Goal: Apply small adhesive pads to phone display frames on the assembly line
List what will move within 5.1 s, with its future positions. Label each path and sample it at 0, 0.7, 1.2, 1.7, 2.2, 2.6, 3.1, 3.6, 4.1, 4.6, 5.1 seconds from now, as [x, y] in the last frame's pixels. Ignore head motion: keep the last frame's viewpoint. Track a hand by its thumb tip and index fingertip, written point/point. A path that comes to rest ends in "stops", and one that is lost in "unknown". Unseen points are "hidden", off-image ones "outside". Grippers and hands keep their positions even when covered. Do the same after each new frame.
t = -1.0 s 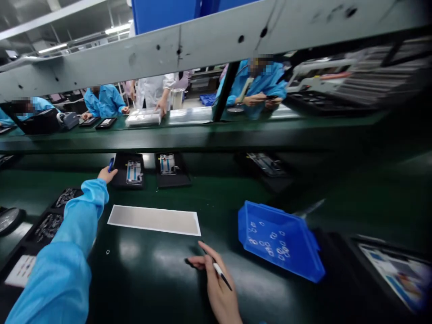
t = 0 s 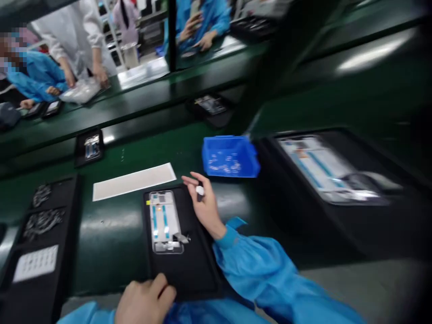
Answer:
blue stick tool with cream tip: [124, 176] [93, 227] [135, 223] [108, 235] [118, 224] [127, 230] [133, 210] [138, 195] [143, 203] [146, 200] [155, 202]
black tweezers with white wrap: [200, 191] [189, 198] [172, 218] [173, 216] [176, 211] [179, 206] [186, 205] [192, 193] [178, 201] stops
right hand: [188, 184]/[188, 175] [173, 197]/[174, 186] [154, 219]/[152, 207] [158, 218]/[155, 204] [159, 216]/[158, 199] [162, 208]/[163, 195] [172, 206]/[172, 193] [188, 186]/[183, 179] [174, 202]/[167, 192] stops

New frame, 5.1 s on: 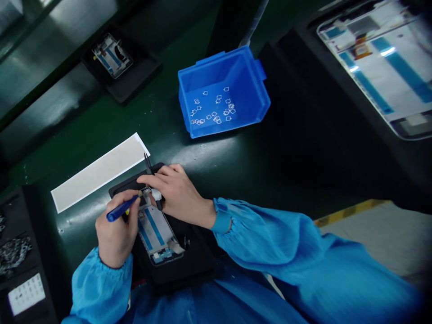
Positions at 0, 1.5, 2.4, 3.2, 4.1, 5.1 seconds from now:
blue stick tool with cream tip: [123, 208] [148, 213] [146, 162] [132, 191] [138, 189] [147, 186]
black tweezers with white wrap: [155, 188] [173, 174] [154, 129] [173, 191] [167, 190] [168, 192]
left hand: [136, 199]/[134, 194] [135, 215]/[142, 201] [143, 167]/[144, 156] [134, 196]/[139, 194] [138, 195]/[139, 197] [140, 195]/[139, 195]
right hand: [154, 191]/[137, 181] [156, 170]/[143, 165] [132, 138]/[147, 138] [151, 194]/[161, 199] [147, 192]/[155, 198] [149, 194]/[157, 199]

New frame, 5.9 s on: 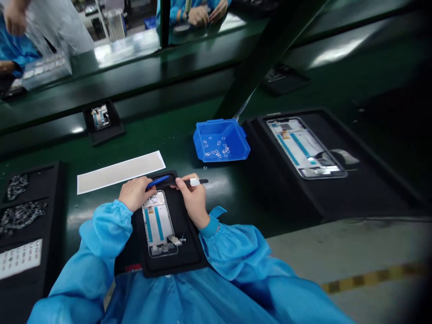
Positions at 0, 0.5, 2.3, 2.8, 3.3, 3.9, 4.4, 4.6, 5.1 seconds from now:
blue stick tool with cream tip: [157, 182] [137, 246] [100, 249] [29, 223] [16, 222] [93, 228] [106, 223] [103, 221] [95, 212]
black tweezers with white wrap: [193, 183] [202, 183] [177, 188] [176, 188] [177, 187] [124, 213] [119, 218] [120, 218] [129, 194]
black tray with phone display frame: [166, 225] [165, 225] [113, 124] stops
black tray with phone display frame: [103, 121] [103, 121] [157, 233] [146, 227] stops
tiny black phone component: hidden hidden hidden hidden hidden [102, 227] [108, 218] [111, 214] [118, 204]
left hand: [153, 189]/[151, 189] [138, 241]/[130, 219] [104, 245]/[107, 233] [33, 226]/[35, 222] [36, 221]/[35, 222] [98, 229]/[98, 227] [107, 222]/[109, 218] [107, 222]/[110, 217] [93, 215]/[93, 207]
right hand: [176, 179]/[181, 183] [190, 173]/[184, 175] [166, 186]/[166, 175] [164, 186]/[165, 175] [165, 186]/[168, 174] [114, 220]/[107, 211] [110, 219]/[101, 216] [111, 218]/[101, 216] [116, 202]/[119, 193]

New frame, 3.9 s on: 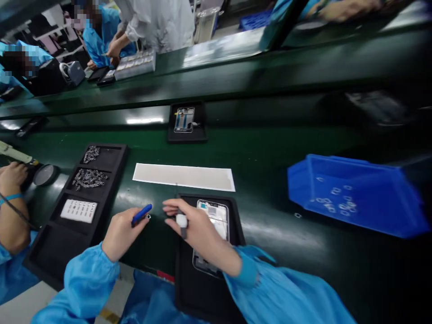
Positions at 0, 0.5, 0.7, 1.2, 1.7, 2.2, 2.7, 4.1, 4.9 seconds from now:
blue stick tool with cream tip: [141, 214] [154, 215] [152, 213] [143, 199] [130, 227] [136, 202] [144, 200] [142, 210] [153, 200]
black tweezers with white wrap: [181, 218] [173, 219] [173, 219] [193, 201] [191, 207] [205, 209] [207, 214] [207, 213] [210, 204]
tiny black phone component: [149, 217] [159, 213] [164, 211] [178, 206] [176, 212] [178, 209] [182, 205] stops
left hand: [145, 217]/[145, 215] [156, 215]/[158, 213] [156, 215]/[159, 212] [140, 201]/[142, 194] [136, 219]/[153, 225] [144, 195]/[150, 204] [154, 198]/[149, 196] [155, 205]/[149, 205] [159, 198]/[155, 195]
right hand: [169, 219]/[164, 207] [163, 215]/[156, 208] [163, 215]/[156, 208] [179, 204]/[179, 194] [179, 209]/[176, 199] [182, 206]/[184, 197] [186, 207]/[191, 196] [189, 205]/[191, 194] [190, 206]/[193, 194]

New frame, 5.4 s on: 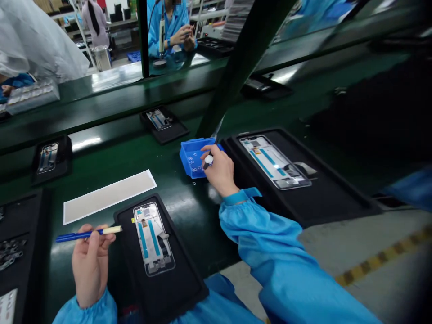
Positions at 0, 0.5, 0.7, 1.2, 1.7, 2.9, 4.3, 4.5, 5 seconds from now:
blue stick tool with cream tip: [89, 234] [113, 260] [115, 263] [124, 274] [111, 244] [133, 211] [141, 214] [141, 210] [128, 208]
black tweezers with white wrap: [209, 159] [164, 211] [164, 210] [162, 213] [179, 212] [162, 213] stops
tiny black phone component: [127, 223] [143, 214] [144, 213] [144, 213] hidden hidden hidden hidden hidden
left hand: [97, 229]/[92, 227] [133, 232]/[126, 240] [135, 234]/[127, 240] [139, 240]/[123, 248] [132, 225]/[122, 225] [145, 209]/[142, 205] [149, 211]/[150, 205] [150, 209]/[150, 203] [142, 209]/[137, 205]
right hand: [205, 159]/[203, 151] [145, 215]/[149, 203] [147, 213]/[150, 202] [146, 216]/[149, 204] [163, 213]/[163, 207] [160, 210]/[152, 204] stops

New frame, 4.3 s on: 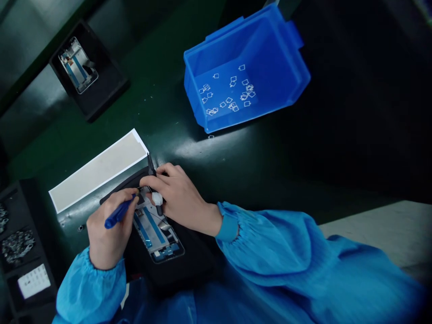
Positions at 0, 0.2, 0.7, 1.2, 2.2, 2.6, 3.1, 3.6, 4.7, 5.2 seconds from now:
blue stick tool with cream tip: [121, 211] [121, 204] [104, 205] [122, 199] [146, 217] [147, 219] [148, 218] [149, 218] [121, 251] [75, 237]
black tweezers with white wrap: [156, 193] [156, 193] [155, 193] [155, 194] [164, 185] [163, 187] [160, 193] [160, 197] [178, 181] [222, 169]
black tray with phone display frame: [161, 231] [161, 231] [161, 231] [161, 231] [161, 231] [161, 231] [161, 231] [161, 231] [161, 231] [130, 219]
left hand: [135, 200]/[132, 195] [136, 197]/[132, 191] [125, 198]/[117, 195] [135, 196]/[132, 190] [130, 216]/[137, 200] [128, 217]/[136, 201] [131, 215]/[137, 201] [130, 215]/[137, 201] [116, 236]/[113, 222] [90, 224]/[85, 200]
right hand: [154, 190]/[140, 186] [152, 190]/[139, 186] [154, 188]/[140, 186] [152, 188]/[139, 186] [143, 191]/[146, 192] [144, 192]/[150, 193] [142, 194]/[148, 197] [143, 197]/[147, 201] [153, 181]/[159, 186] [192, 161]/[181, 159]

